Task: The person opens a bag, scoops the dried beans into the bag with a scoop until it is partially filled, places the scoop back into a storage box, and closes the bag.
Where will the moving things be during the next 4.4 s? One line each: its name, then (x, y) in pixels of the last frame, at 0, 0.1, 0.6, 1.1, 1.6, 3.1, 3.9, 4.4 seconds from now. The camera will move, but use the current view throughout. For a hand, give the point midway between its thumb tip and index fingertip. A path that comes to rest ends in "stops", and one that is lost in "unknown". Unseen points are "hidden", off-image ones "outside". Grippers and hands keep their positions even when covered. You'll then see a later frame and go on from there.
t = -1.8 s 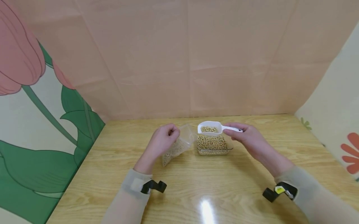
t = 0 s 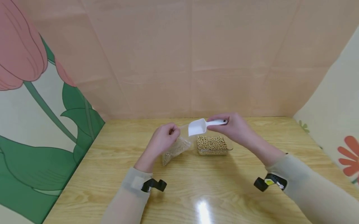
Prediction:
white plastic scoop: (203, 126) (205, 125) (220, 127) (226, 131) (226, 136) (218, 140) (213, 140) (213, 140)
right hand: (215, 126) (218, 125) (233, 126) (238, 130) (237, 134) (228, 139) (224, 139) (224, 139)

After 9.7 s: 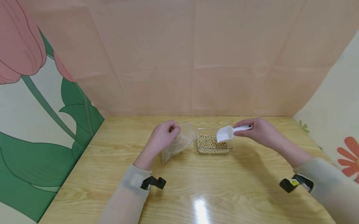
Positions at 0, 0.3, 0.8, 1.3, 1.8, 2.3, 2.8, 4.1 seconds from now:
white plastic scoop: (229, 133) (229, 134) (224, 136) (218, 138) (214, 139) (213, 139) (213, 138) (221, 130)
right hand: (240, 131) (239, 132) (234, 135) (229, 136) (225, 137) (224, 138) (224, 137) (236, 129)

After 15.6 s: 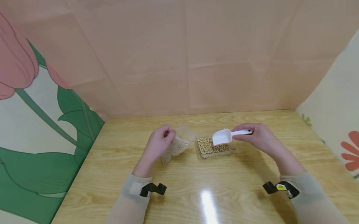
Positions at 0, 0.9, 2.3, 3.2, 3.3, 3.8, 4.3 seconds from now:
white plastic scoop: hidden (225, 141) (217, 143) (212, 144) (213, 144) (214, 143) (219, 137)

